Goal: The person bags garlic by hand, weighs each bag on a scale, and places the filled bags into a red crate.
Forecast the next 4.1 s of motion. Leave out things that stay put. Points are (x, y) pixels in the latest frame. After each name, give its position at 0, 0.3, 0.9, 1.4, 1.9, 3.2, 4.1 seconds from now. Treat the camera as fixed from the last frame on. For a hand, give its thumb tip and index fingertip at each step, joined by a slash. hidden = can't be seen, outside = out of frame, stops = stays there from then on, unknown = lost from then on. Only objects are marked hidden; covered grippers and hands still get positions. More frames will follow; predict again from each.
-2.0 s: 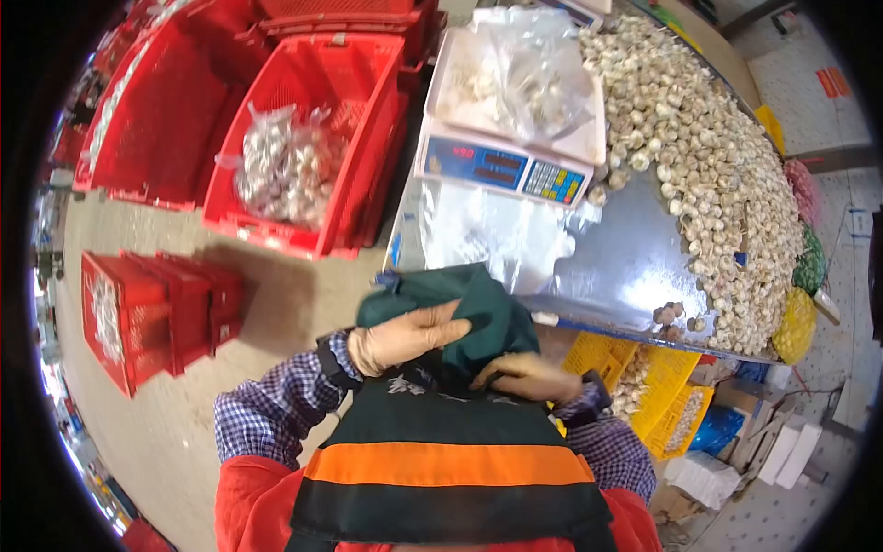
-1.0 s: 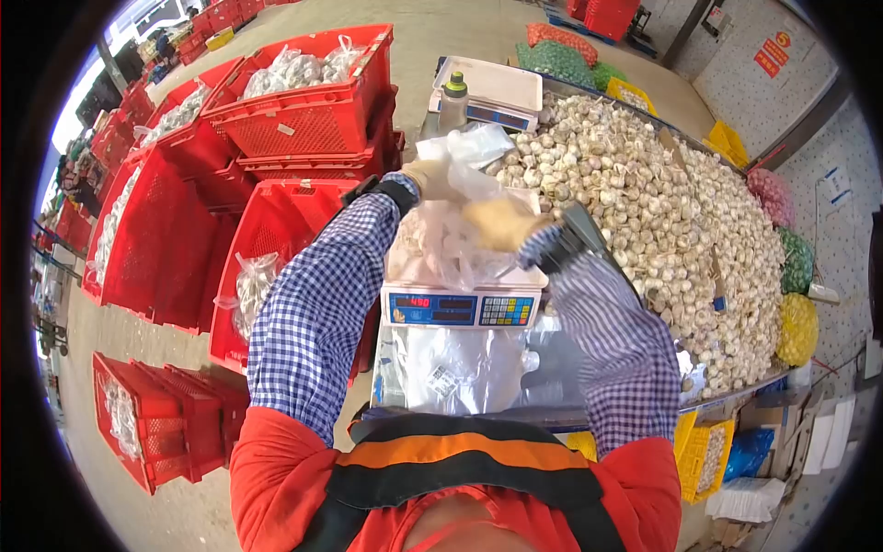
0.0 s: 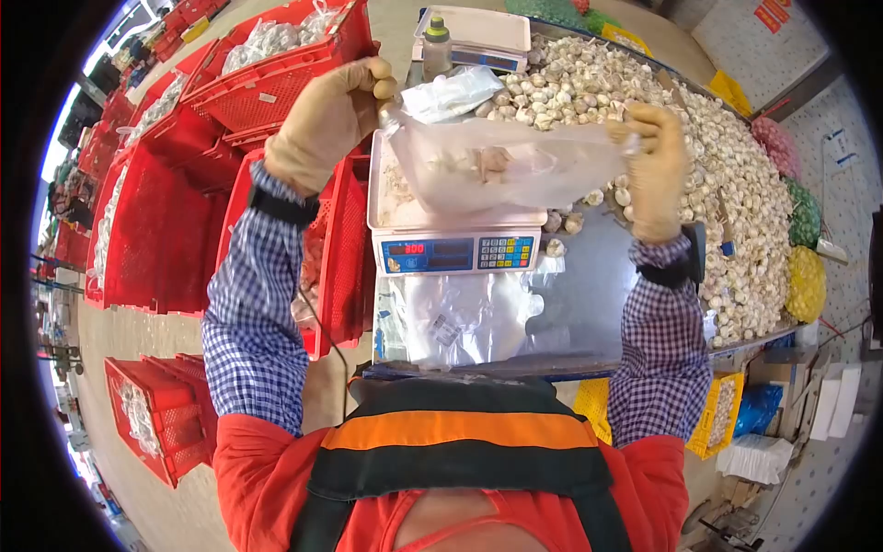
clear plastic bag of garlic: (490, 166) (505, 277) (504, 335) (530, 345) (523, 324) (518, 318) (300, 259)
left hand: (366, 75)/(389, 72) (407, 240)/(427, 223) (411, 294)/(432, 309) (484, 396)/(496, 397) (573, 378)/(579, 350) (492, 267)/(504, 261) (327, 266)/(324, 260)
right hand: (621, 117)/(628, 121) (639, 218)/(646, 232) (599, 347)/(575, 340) (585, 339)/(575, 314) (562, 335)/(562, 301) (535, 338)/(524, 338) (533, 307)/(532, 303)

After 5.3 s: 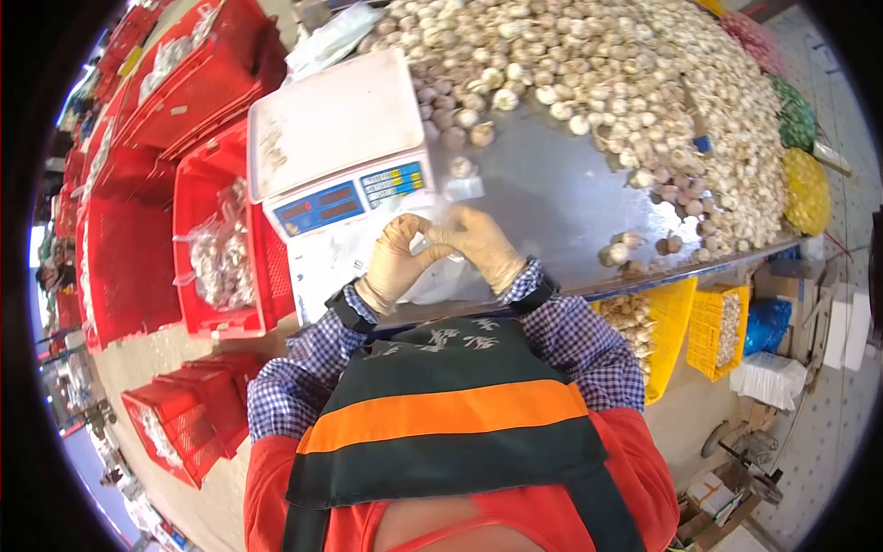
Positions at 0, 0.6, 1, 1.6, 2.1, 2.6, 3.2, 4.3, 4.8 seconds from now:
clear plastic bag of garlic: (430, 255) (559, 253) (580, 212) (638, 146) (586, 195) (500, 117) (298, 127) (309, 126) (314, 126)
left hand: (437, 245)/(426, 229) (578, 238)/(591, 182) (536, 193)/(540, 179) (608, 126)/(613, 102) (588, 170)/(587, 162) (426, 83)/(431, 76) (255, 139)/(260, 125) (234, 149)/(236, 146) (265, 146)/(258, 137)
right hand: (440, 226)/(448, 233) (582, 212)/(586, 204) (641, 227)/(641, 218) (680, 146)/(698, 142) (630, 174)/(615, 175) (601, 119)/(582, 124) (351, 72)/(356, 52) (484, 104)/(469, 116) (370, 155)/(369, 133)

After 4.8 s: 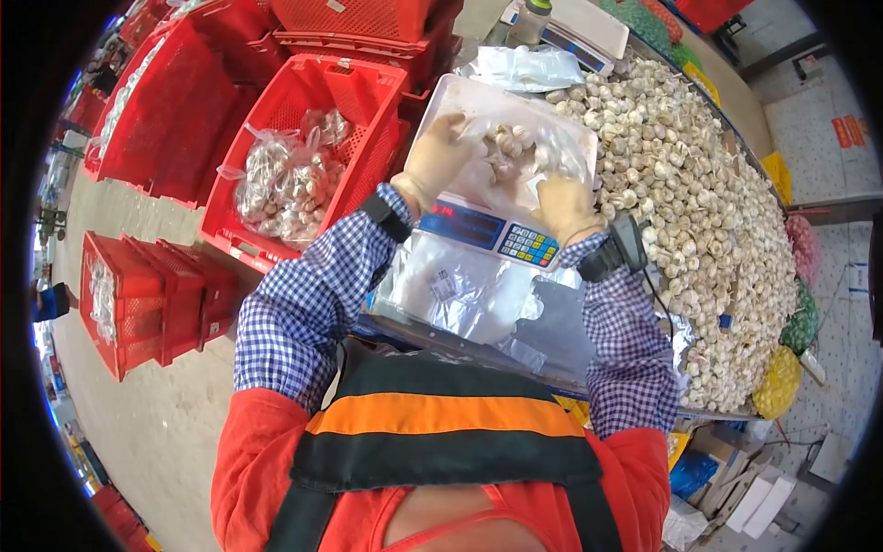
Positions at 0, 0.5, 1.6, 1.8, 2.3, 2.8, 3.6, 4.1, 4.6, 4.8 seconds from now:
clear plastic bag of garlic: (513, 155) (531, 168) (540, 152) (499, 150) (480, 134) (518, 159) (532, 160) (350, 108) hidden hidden
left hand: (476, 143)/(460, 122) (476, 162)/(468, 142) (542, 115)/(547, 114) (588, 161)/(588, 145) (578, 148)/(572, 142) (477, 104)/(481, 106) (501, 80)/(519, 81) (317, 69)/(324, 78) (606, 97)/(606, 83) (702, 146)/(696, 131)
right hand: (538, 213)/(546, 194) (630, 226)/(609, 206) (649, 190)/(644, 175) (670, 147)/(678, 149) (576, 138)/(584, 106) (592, 215)/(580, 218) (524, 211)/(521, 211) (606, 253)/(611, 230) (747, 236)/(745, 235) (740, 224)/(741, 223)

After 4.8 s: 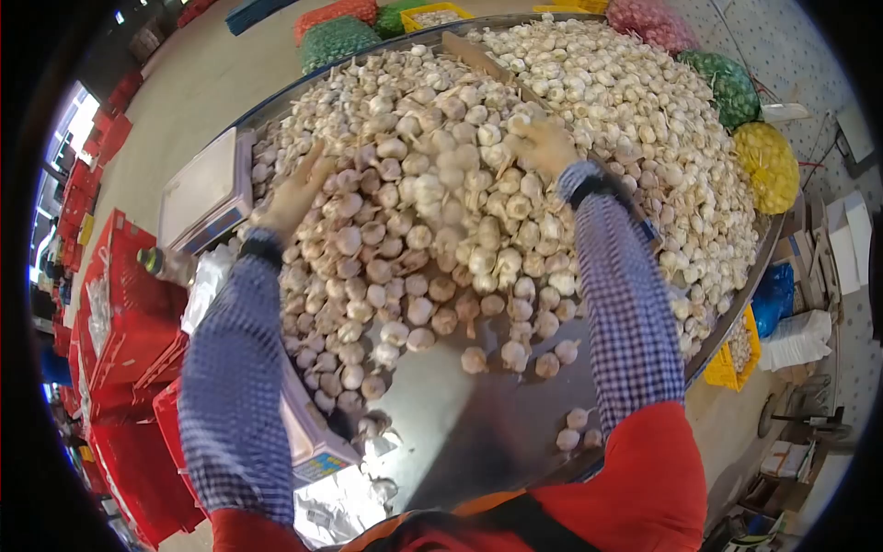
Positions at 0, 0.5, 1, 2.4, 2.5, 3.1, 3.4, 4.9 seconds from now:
clear plastic bag of garlic: hidden hidden hidden hidden hidden (345, 545) (347, 517) outside
bunch of loose garlic bulbs: (441, 200) (464, 343) (466, 396) (499, 457) (507, 453) (415, 466) stops
left hand: (326, 171)/(322, 150) (460, 324)/(452, 283) (371, 241)/(341, 211) (492, 480)/(498, 461) (470, 450)/(500, 447) (360, 505)/(353, 491) (339, 508)/(333, 505) (366, 547)/(357, 540)
right hand: (505, 144)/(516, 129) (486, 332)/(479, 287) (521, 191)/(539, 160) (529, 465)/(542, 436) (535, 452)/(537, 435) (467, 510)/(468, 498) (355, 503)/(360, 498) (365, 548)/(367, 533)

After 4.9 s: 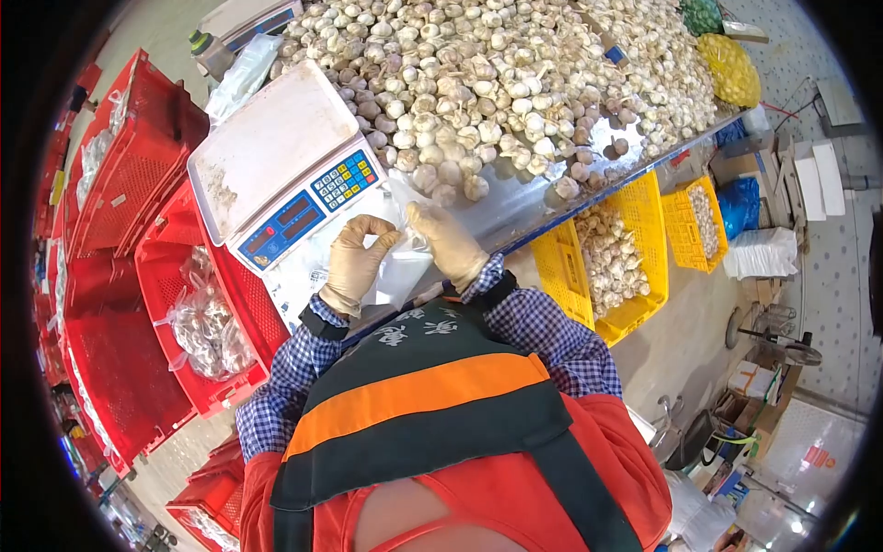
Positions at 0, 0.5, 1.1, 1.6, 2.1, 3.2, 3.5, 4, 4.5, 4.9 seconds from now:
clear plastic bag of garlic: (397, 255) (405, 236) (415, 258) (484, 190) (488, 141) (232, 153) (232, 153) (224, 149) (202, 144) (235, 94)
left hand: (396, 236)/(386, 230) (333, 239)/(324, 228) (354, 243)/(364, 236) (435, 188)/(432, 175) (459, 115)/(466, 112) (174, 184)/(168, 178) (172, 136)/(132, 142) (149, 186)/(161, 183) (127, 170)/(141, 144) (195, 89)/(195, 64)
right hand: (403, 212)/(399, 218) (518, 174)/(483, 179) (482, 229)/(484, 224) (528, 182)/(533, 165) (516, 104)/(500, 106) (295, 92)/(293, 60) (226, 141)/(213, 137) (288, 133)/(294, 102) (278, 47)/(253, 38) (281, 1)/outside

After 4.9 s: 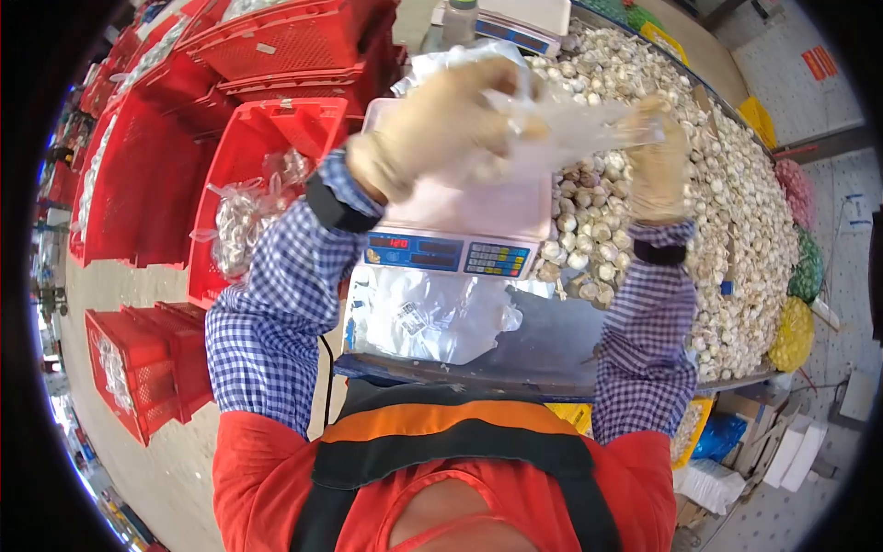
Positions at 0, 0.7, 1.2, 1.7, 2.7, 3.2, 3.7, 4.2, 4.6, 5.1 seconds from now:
clear plastic bag of garlic: (517, 145) (470, 183) (475, 163) (479, 179) (297, 209) (286, 238) (286, 238) hidden hidden hidden
empty clear plastic bag: hidden hidden hidden hidden (443, 316) (458, 329) (463, 334) (514, 349) (555, 390) (558, 346)
left hand: (523, 130)/(539, 98) (391, 112)/(396, 99) (410, 60)/(445, 62) (496, 153)/(509, 143) (305, 204)/(314, 191) (451, 320)/(445, 315) (443, 330)/(447, 315) (489, 326)/(484, 321) (568, 349)/(582, 329) (532, 323)/(537, 308)
right hand: (621, 109)/(616, 103) (550, 191)/(542, 183) (554, 141)/(554, 131) (518, 123)/(504, 94) (512, 314)/(511, 315) (495, 315)/(493, 313) (479, 319)/(475, 320) (572, 329)/(560, 332) (585, 360)/(587, 354) (590, 363)/(585, 355)

